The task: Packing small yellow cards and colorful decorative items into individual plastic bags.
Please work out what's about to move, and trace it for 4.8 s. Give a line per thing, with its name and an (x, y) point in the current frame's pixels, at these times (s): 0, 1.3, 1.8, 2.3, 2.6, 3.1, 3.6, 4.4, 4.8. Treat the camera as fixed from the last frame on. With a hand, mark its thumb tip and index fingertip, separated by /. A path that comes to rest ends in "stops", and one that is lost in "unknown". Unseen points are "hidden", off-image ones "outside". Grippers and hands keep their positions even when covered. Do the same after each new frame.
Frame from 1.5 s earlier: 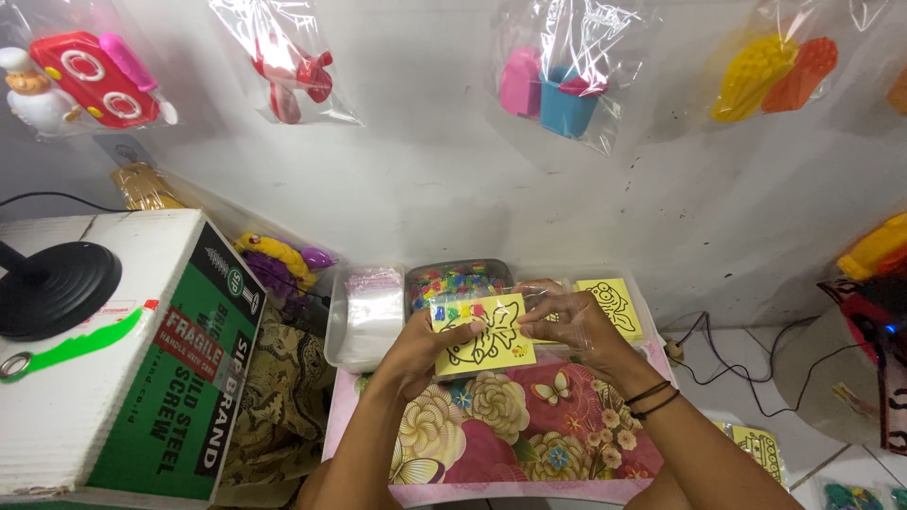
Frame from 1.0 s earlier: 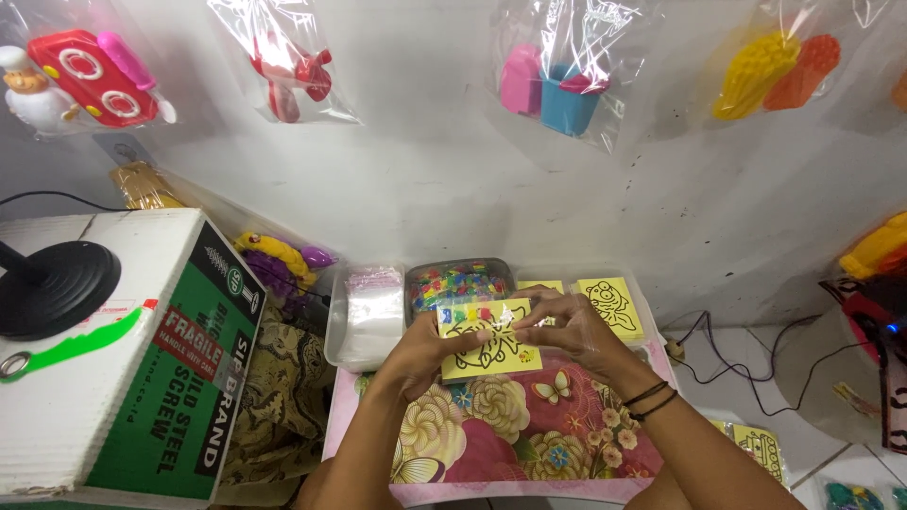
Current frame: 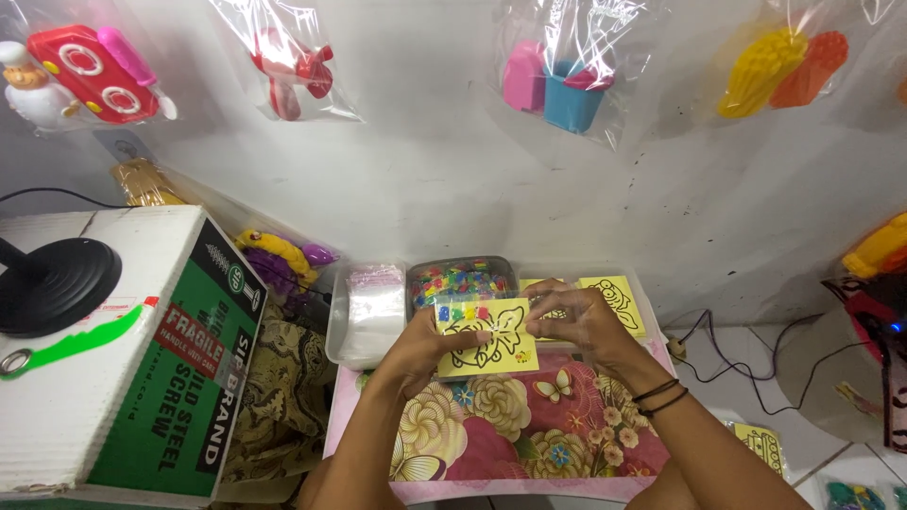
yellow fish picture card with colorful paint strip: (486, 337) (490, 339) (492, 340) (490, 339) (483, 332) (484, 331) (477, 325) stops
small clear plastic bag: (558, 317) (547, 334) (550, 333) (539, 333) (554, 318) (554, 323) (557, 310) (540, 312) (521, 314)
right hand: (529, 327)/(528, 316) (514, 328)/(498, 318) (522, 328)/(501, 326) (529, 326)/(503, 327) (538, 312)/(515, 329) (534, 316)/(505, 336) (594, 270)/(539, 322) (543, 298)/(538, 249) (518, 311)/(531, 251)

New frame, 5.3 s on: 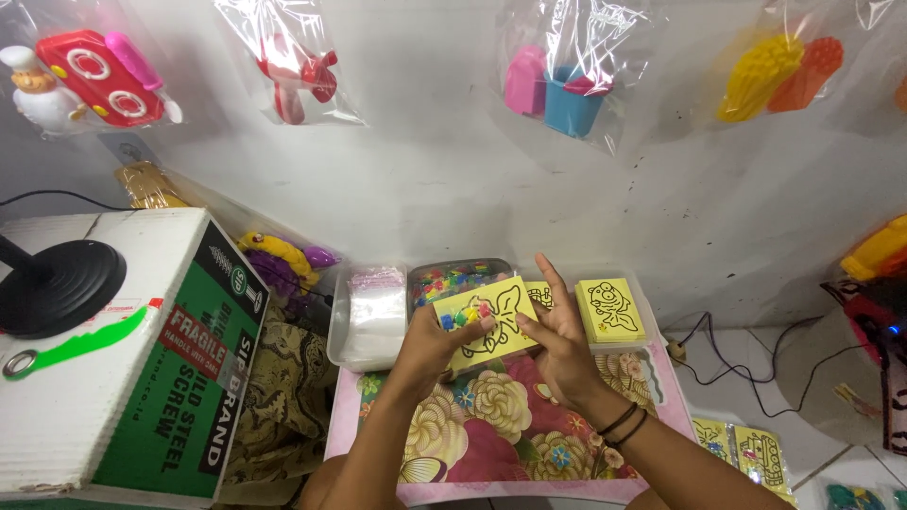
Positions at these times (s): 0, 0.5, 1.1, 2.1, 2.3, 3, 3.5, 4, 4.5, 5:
yellow fish picture card with colorful paint strip: (486, 323) (505, 347) (501, 366) (504, 345) stops
small clear plastic bag: (500, 320) (502, 349) (501, 368) (504, 348) stops
left hand: (491, 329)/(475, 318) (470, 305)/(454, 304) (481, 328)/(480, 324) (475, 321)/(474, 315) (474, 321)/(473, 321) (467, 310)/(463, 321) (461, 305)/(466, 313) (476, 323)/(469, 329) stops
right hand: (526, 317)/(545, 260) (525, 329)/(523, 261) (518, 339)/(497, 294) (537, 303)/(521, 320) (535, 301)/(525, 328) (525, 312)/(527, 322) (526, 304)/(537, 332) (529, 302)/(539, 332) (529, 305)/(523, 296) (533, 309)/(525, 300)

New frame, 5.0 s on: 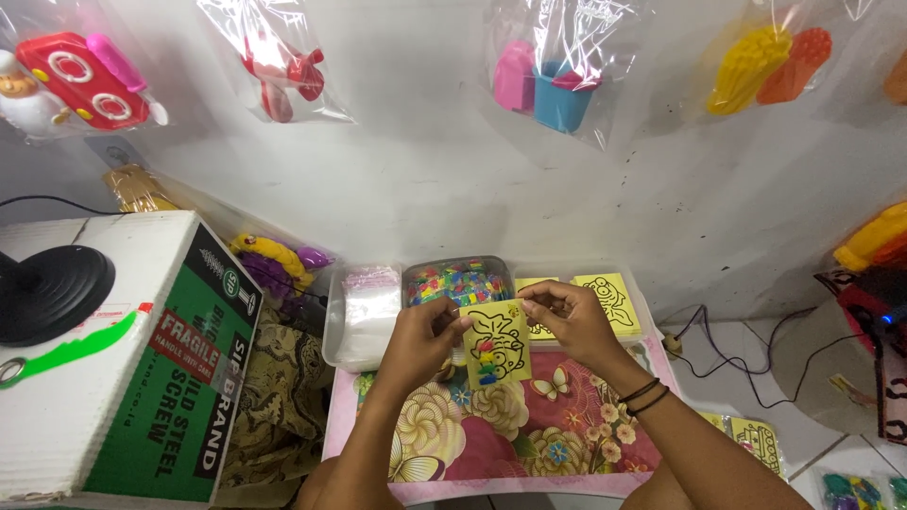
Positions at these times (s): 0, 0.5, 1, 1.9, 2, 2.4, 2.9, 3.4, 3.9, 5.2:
right hand: (528, 305)/(519, 296) (527, 308)/(519, 300) (525, 314)/(515, 305) (524, 318)/(519, 310) (526, 317)/(519, 310) (527, 308)/(516, 296) (528, 324)/(516, 320) (526, 327)/(517, 324) (522, 324)/(515, 320) (525, 323)/(519, 314)

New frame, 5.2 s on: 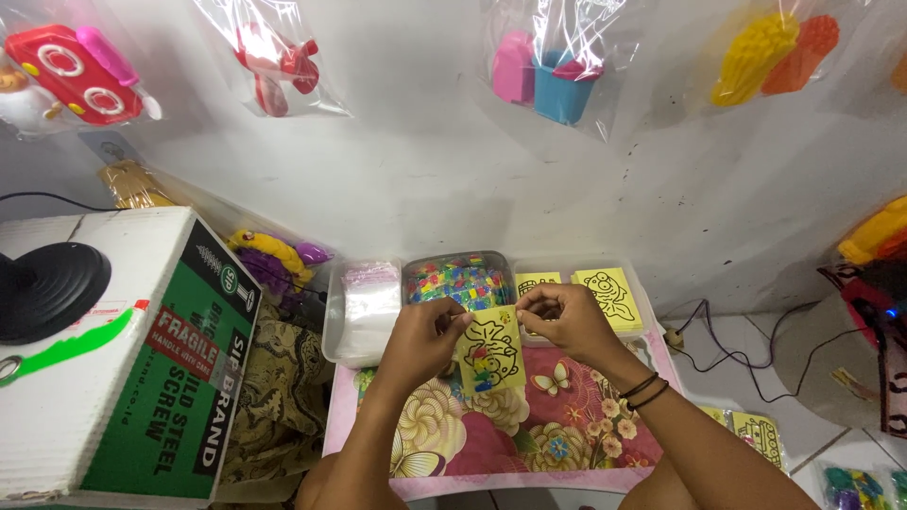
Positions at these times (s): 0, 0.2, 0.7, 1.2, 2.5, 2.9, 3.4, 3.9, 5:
yellow fish picture card with colorful paint strip: (490, 350) (490, 350) (489, 349) (499, 335) stops
small clear plastic bag: (490, 351) (490, 351) (489, 350) (499, 336) (496, 327) stops
left hand: (466, 320)/(466, 324) (467, 320)/(467, 325) (463, 315)/(465, 323) (466, 317)/(464, 311) (495, 328)/(479, 258) (496, 327)/(475, 263) (472, 303)/(463, 300) (470, 305)/(463, 303) (464, 303)/(461, 306)
right hand: (524, 318)/(518, 309) (523, 319)/(518, 310) (518, 319)/(512, 312) (526, 301)/(523, 310) (528, 290)/(525, 305) (524, 291)/(519, 308) (533, 285)/(527, 304) (528, 289)/(520, 274) (526, 292)/(520, 298)

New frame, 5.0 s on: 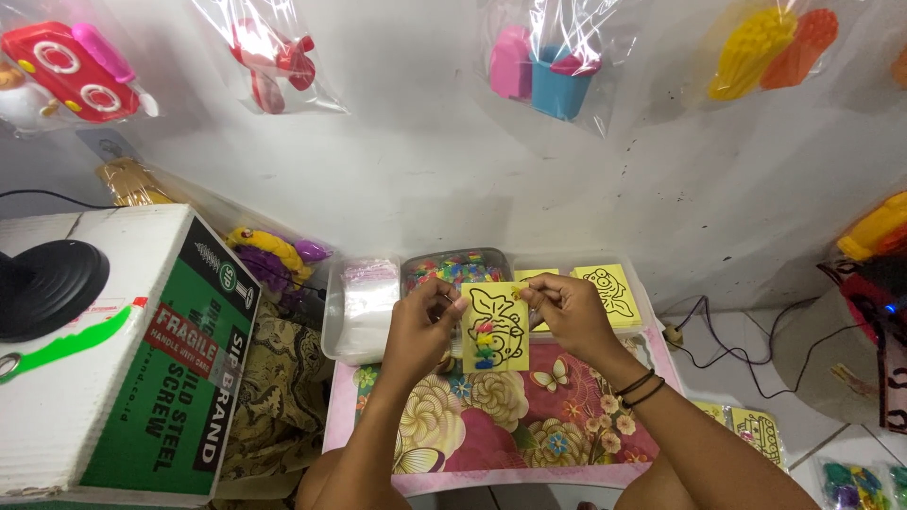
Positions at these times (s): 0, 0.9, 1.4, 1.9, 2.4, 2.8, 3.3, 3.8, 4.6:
left hand: (463, 302)/(460, 304) (478, 315)/(460, 306) (474, 309)/(459, 303) (500, 350)/(468, 268) (484, 338)/(471, 296) (490, 346)/(482, 297) (488, 351)/(482, 301) (481, 353)/(474, 300) (461, 307)/(463, 301)
right hand: (525, 291)/(519, 296) (502, 322)/(512, 289) (523, 297)/(528, 297) (522, 298)/(527, 301) (513, 348)/(502, 305) (514, 318)/(516, 320) (532, 299)/(536, 316) (524, 284)/(540, 324) (531, 293)/(521, 330)

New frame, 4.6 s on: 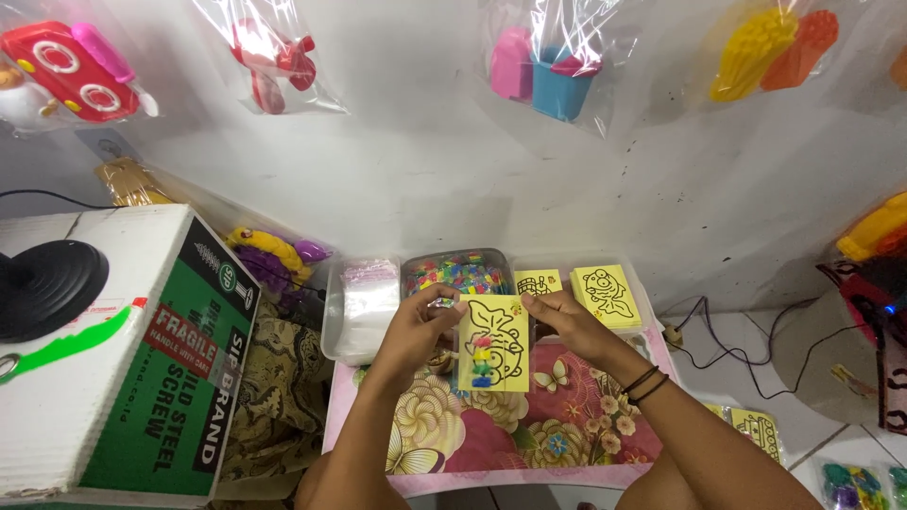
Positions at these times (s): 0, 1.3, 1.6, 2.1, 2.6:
yellow fish picture card with colorful paint strip: (495, 343) (512, 314) (511, 318) (523, 313) (627, 294)
small clear plastic bag: (492, 343) (509, 315) (511, 318) (523, 313) (624, 295)
left hand: (461, 306)/(463, 300) (459, 293)/(466, 299) (472, 312)/(479, 308) (480, 314)/(488, 319) (478, 323)/(478, 322)
right hand: (531, 293)/(521, 329) (537, 291)/(542, 297) (536, 291)/(541, 297) (545, 282)/(548, 283) (648, 260)/(642, 261)

